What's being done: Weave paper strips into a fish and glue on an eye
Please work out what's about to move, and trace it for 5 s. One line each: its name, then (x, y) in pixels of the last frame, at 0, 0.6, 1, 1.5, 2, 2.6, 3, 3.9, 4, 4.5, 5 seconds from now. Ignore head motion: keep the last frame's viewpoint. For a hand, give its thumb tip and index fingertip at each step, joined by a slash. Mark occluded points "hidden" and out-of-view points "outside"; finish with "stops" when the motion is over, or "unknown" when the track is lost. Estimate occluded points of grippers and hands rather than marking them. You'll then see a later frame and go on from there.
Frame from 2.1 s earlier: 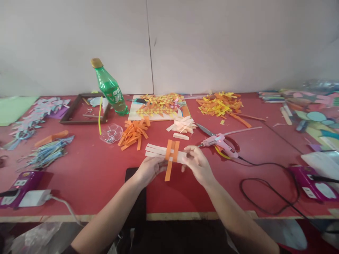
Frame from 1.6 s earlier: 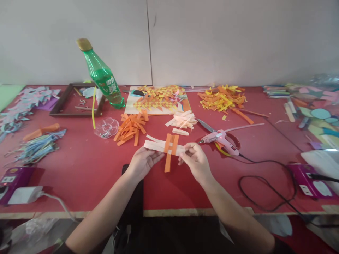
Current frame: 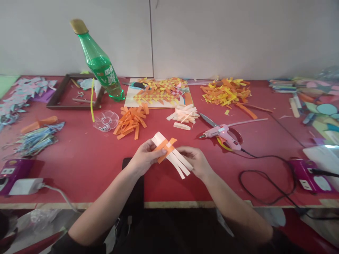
woven orange and cream paper strips: (167, 149) (168, 150) (169, 151) (169, 152) (170, 154) (169, 158) (170, 158) (170, 160) (171, 161) (172, 160) (174, 158)
left hand: (167, 150)/(164, 143) (168, 151)/(168, 148) (170, 154)/(169, 150) (171, 155)/(168, 151) (173, 157)/(170, 151) (169, 152)/(165, 146) (170, 153)/(167, 149) (169, 150)/(167, 151) (169, 150)/(167, 151) (170, 151)/(170, 149) (171, 153)/(169, 151)
right hand: (176, 156)/(173, 152) (177, 155)/(174, 152) (175, 156)/(173, 154) (175, 155)/(175, 156) (175, 153)/(176, 159) (175, 157)/(176, 158) (174, 156)/(173, 156) (175, 156)/(176, 159) (175, 156)/(176, 159) (177, 154)/(179, 159) (173, 159)/(175, 148)

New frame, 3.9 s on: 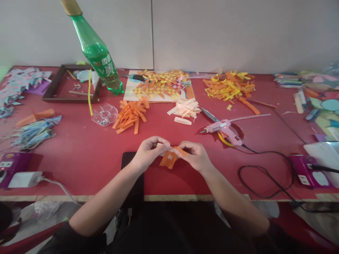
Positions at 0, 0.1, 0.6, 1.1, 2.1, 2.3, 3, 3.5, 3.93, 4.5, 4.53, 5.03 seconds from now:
left hand: (169, 145)/(168, 146) (169, 145)/(167, 146) (171, 146)/(170, 144) (171, 148)/(169, 145) (172, 148)/(171, 146) (173, 149)/(173, 147) (175, 151)/(174, 149) (174, 152)/(173, 152) (174, 152)/(170, 138) (173, 150)/(172, 150) (173, 150)/(172, 151) (175, 154)/(171, 152)
right hand: (175, 151)/(176, 153) (176, 151)/(176, 154) (177, 149)/(180, 154) (173, 154)/(175, 143) (172, 156)/(173, 144) (175, 150)/(176, 150) (175, 151)/(175, 154) (177, 151)/(182, 156) (178, 147)/(181, 153) (177, 150)/(177, 154) (177, 150)/(177, 154) (174, 148)/(174, 153)

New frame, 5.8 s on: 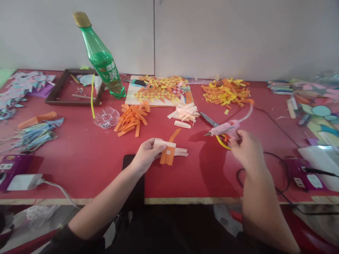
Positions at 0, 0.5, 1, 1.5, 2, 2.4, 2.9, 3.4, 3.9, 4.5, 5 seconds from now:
woven orange and cream paper strips: (169, 150) (168, 148) (167, 147) (168, 147) (168, 147) (168, 147) (168, 147) (168, 149) (171, 152) (174, 155) (174, 155)
pink hot glue gun: (229, 128) (207, 149) (194, 155) (194, 155) (194, 156) (194, 156) (194, 155) (212, 140) (205, 141) stops
left hand: (167, 144)/(164, 144) (164, 142)/(165, 142) (165, 143)/(166, 141) (166, 144)/(166, 141) (165, 144)/(165, 141) (165, 144)/(166, 141) (165, 144)/(166, 141) (164, 143)/(163, 141) (169, 147)/(165, 143) stops
right hand: (230, 140)/(229, 136) (204, 157)/(201, 155) (196, 161)/(201, 163) (196, 161)/(201, 164) (197, 162)/(203, 164) (196, 162)/(202, 164) (196, 162)/(201, 164) (205, 147)/(211, 155) (202, 146)/(214, 150) (181, 154)/(174, 152) (181, 159)/(173, 157)

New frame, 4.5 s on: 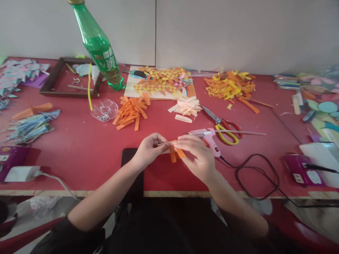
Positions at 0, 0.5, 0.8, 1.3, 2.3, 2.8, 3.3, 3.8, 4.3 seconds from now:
woven orange and cream paper strips: (175, 149) (175, 149) (173, 151) (173, 152) (175, 159) (176, 159) (175, 160) (175, 159) (172, 151)
left hand: (172, 143)/(165, 144) (170, 143)/(168, 139) (169, 142)/(170, 138) (172, 144)/(173, 143) (177, 153)/(175, 153) (177, 153)/(175, 154) (176, 152)/(173, 154) (176, 151)/(174, 153) (171, 143)/(166, 142)
right hand: (182, 148)/(174, 146) (181, 153)/(173, 151) (179, 156)/(173, 155) (179, 156)/(178, 144) (178, 156)/(183, 159) (179, 157)/(184, 160) (178, 156)/(182, 161) (176, 155)/(180, 159) (177, 152)/(183, 156)

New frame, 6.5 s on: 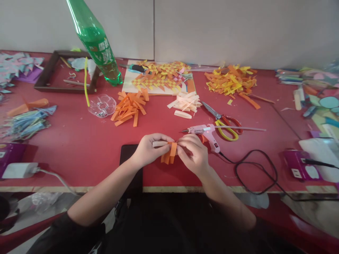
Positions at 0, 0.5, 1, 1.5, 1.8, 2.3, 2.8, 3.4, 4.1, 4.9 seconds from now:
woven orange and cream paper strips: (170, 150) (171, 155) (172, 155) (173, 157) (172, 153) (170, 152) (171, 144) (176, 137) (178, 133) (177, 133)
left hand: (172, 146)/(172, 143) (174, 152)/(173, 144) (174, 149)/(171, 138) (175, 154)/(175, 145) (174, 150)/(173, 141) (174, 147)/(173, 144) (166, 137)/(164, 136) (172, 139)/(169, 137) (177, 139)/(178, 139) (175, 138)/(175, 141)
right hand: (179, 147)/(176, 147) (180, 147)/(177, 150) (178, 151)/(178, 154) (182, 146)/(183, 153) (177, 153)/(181, 157) (175, 154)/(178, 151) (171, 156)/(187, 135) (191, 140)/(202, 122) (192, 134)/(198, 128) (183, 141)/(182, 138)

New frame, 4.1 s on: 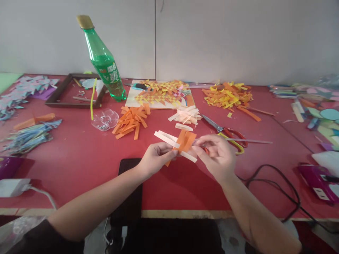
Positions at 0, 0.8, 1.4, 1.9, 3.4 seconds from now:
left hand: (179, 152)/(180, 152) (177, 152)/(177, 155) (175, 149)/(177, 153) (177, 152)/(177, 149) (177, 155)/(173, 152)
right hand: (194, 147)/(200, 141) (186, 154)/(184, 151) (182, 160)/(176, 160) (185, 161)/(176, 160) (185, 157)/(182, 159)

